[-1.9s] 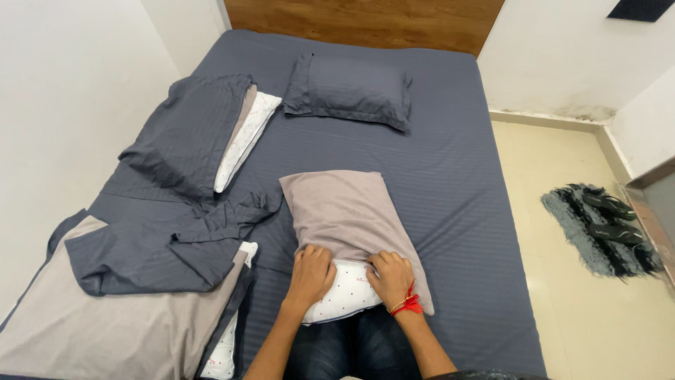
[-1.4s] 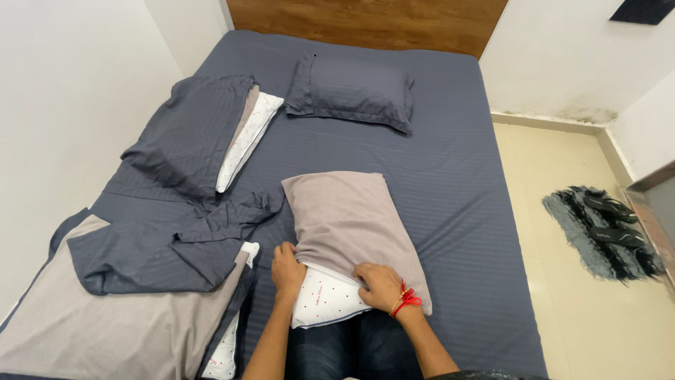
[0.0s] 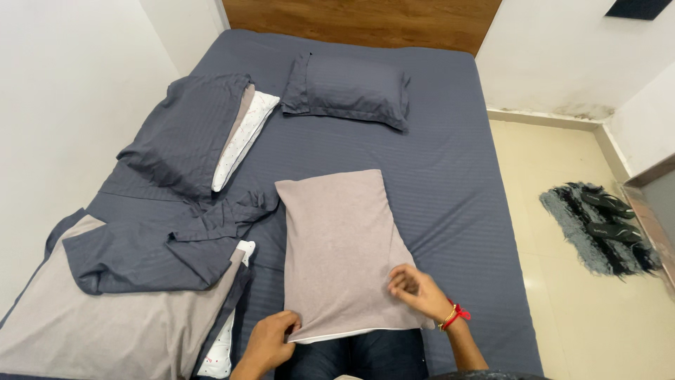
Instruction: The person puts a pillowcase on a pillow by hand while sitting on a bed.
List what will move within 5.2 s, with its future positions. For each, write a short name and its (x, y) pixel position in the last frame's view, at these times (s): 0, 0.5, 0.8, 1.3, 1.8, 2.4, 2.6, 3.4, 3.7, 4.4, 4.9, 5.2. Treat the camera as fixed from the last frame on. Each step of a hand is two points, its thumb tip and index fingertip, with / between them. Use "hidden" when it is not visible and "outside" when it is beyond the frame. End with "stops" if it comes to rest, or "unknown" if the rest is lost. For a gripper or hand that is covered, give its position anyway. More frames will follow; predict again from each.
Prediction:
pillow in a beige cover: (343, 253) (341, 251) (338, 229) (332, 226) (334, 227) (337, 227) (334, 225) (333, 230) (329, 231) (333, 230) stops
left hand: (289, 338)/(294, 328) (311, 258)/(298, 248) (295, 236)/(286, 216) (271, 268)/(276, 280) (278, 274)/(264, 264) (334, 261)/(341, 245) (327, 249)/(330, 240) (374, 300)/(364, 293) (405, 295)/(397, 296) (389, 297)/(386, 298) (385, 299)/(382, 302) (380, 298)/(376, 303)
right hand: (391, 291)/(388, 279) (386, 260)/(394, 247) (390, 234)/(397, 218) (403, 260)/(404, 285) (413, 272)/(412, 289) (415, 284)/(415, 294) (408, 282)/(409, 293) (404, 286)/(400, 299) (405, 287)/(401, 301) (414, 288)/(410, 298) (391, 304)/(391, 290) (389, 297)/(389, 295)

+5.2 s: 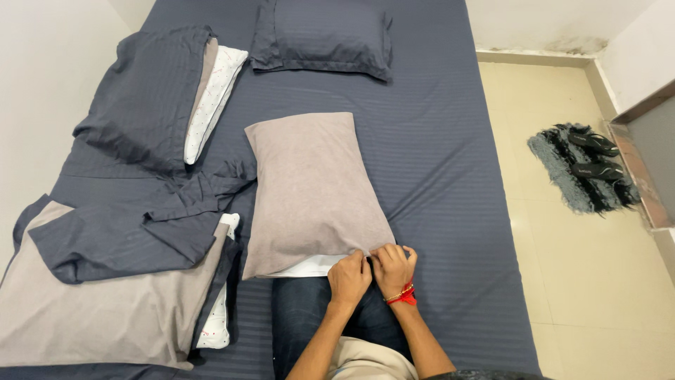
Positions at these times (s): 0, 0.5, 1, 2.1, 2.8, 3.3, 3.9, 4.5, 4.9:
pillow in a beige cover: (313, 193) (312, 191) (308, 191) (313, 188) (299, 128) (304, 135) (304, 139) (302, 133) (301, 130)
left hand: (365, 257)/(361, 262) (316, 267)/(313, 271) (294, 268)/(291, 272) (271, 223)/(256, 223) (260, 192)/(255, 191) (253, 202)/(261, 207) (271, 201)/(249, 166) (298, 202)/(300, 148) (298, 194)/(298, 144)
right hand: (374, 255)/(374, 254) (358, 255)/(356, 248) (329, 258)/(330, 257) (360, 207)/(387, 203) (362, 172)/(371, 169) (369, 190)/(370, 198) (364, 189)/(367, 167) (305, 191)/(317, 150) (304, 185)/(316, 144)

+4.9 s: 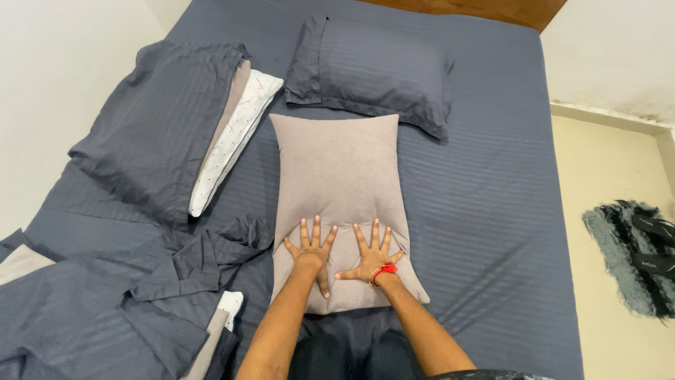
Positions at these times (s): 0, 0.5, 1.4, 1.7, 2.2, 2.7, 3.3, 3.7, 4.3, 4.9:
left hand: (327, 299)/(335, 226) (328, 294)/(335, 225) (329, 288)/(333, 218) (326, 245)/(329, 186) (325, 215)/(331, 152) (324, 212)/(332, 151) (326, 207)/(332, 146) (325, 210)/(333, 147) (340, 212)/(345, 178) (332, 305)/(327, 235)
right hand: (335, 282)/(355, 226) (336, 279)/(354, 224) (317, 195)/(330, 169) (322, 194)/(332, 169) (323, 197)/(330, 171) (332, 197)/(346, 144) (333, 193)/(345, 140) (333, 195)/(346, 141) (338, 214)/(356, 174) (357, 296)/(367, 226)

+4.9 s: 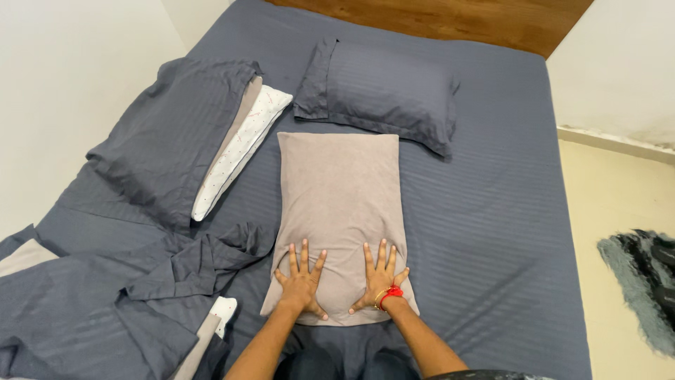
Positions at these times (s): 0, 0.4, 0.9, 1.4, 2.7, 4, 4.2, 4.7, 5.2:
pillow in a beige cover: (341, 224) (342, 226) (341, 212) (339, 215) (346, 331) (345, 326) (346, 321) (348, 320) (347, 331)
left hand: (324, 321)/(325, 250) (326, 310)/(328, 241) (326, 290)/(326, 228) (320, 298)/(310, 252) outside (259, 366)/(258, 378) (260, 359)/(261, 371) (269, 333)/(269, 339) outside
right hand: (351, 314)/(366, 243) (351, 308)/(362, 239) (348, 289)/(362, 222) (355, 301)/(371, 250) outside (439, 360)/(436, 361) (428, 357)/(427, 363) (426, 335)/(427, 340) outside

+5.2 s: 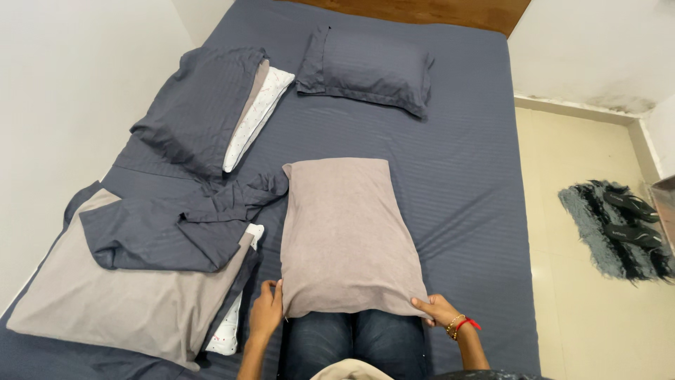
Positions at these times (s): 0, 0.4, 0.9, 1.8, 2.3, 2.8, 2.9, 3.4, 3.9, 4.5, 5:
pillow in a beige cover: (346, 234) (345, 239) (345, 237) (335, 234) (339, 240) (341, 264) (340, 263) (334, 285) stops
dark grey pillowcase: (177, 225) (177, 225) (177, 225) (177, 225) (177, 225) (177, 225) (177, 225) (177, 225) (187, 221) (230, 261) (303, 203)
left hand: (281, 283)/(276, 283) (259, 287)/(254, 290) (334, 244)/(319, 213) (331, 215)/(317, 195) (309, 235)/(278, 232) (326, 244)/(295, 207) (345, 260)/(325, 225) (279, 249)/(264, 235) (240, 235)/(246, 226) (264, 303)/(263, 293) (233, 256)/(229, 244)
right hand: (410, 297)/(422, 313) (456, 301)/(474, 323) (336, 267)/(341, 237) (331, 208)/(346, 189) (366, 230)/(400, 220) (364, 224)/(400, 186) (351, 210)/(383, 167) (328, 239)/(331, 220) (331, 237)/(334, 219) (284, 248)/(278, 242) (372, 174)/(369, 167)

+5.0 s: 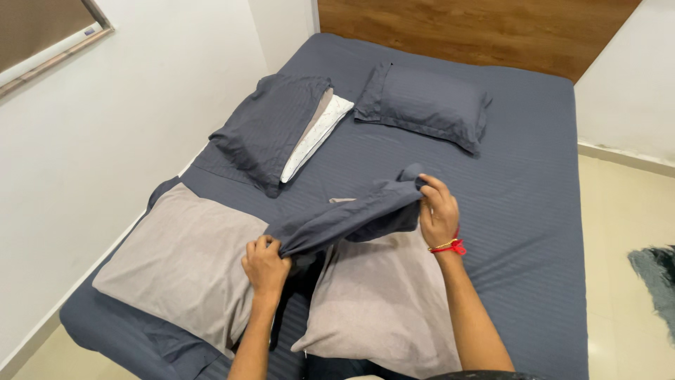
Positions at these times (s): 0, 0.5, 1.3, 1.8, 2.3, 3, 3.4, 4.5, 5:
dark grey pillowcase: (353, 216) (371, 234) (384, 251) (357, 248) (367, 255) (370, 261) (349, 259) (388, 112) (388, 188)
left hand: (282, 256)/(281, 244) (333, 259)/(336, 239) (347, 277)/(349, 269) (268, 228)/(252, 215) (345, 266)/(351, 257) (349, 249)/(355, 238) (274, 250)/(275, 238) (328, 87)/(319, 79) (322, 224)/(323, 225)
right hand: (424, 197)/(422, 190) (432, 259)/(445, 233) (413, 275)/(414, 261) (434, 253)/(434, 254) (409, 274)/(412, 253) (396, 264)/(401, 247) (431, 244)/(424, 235) (471, 132)/(478, 117) (426, 247)/(427, 249)

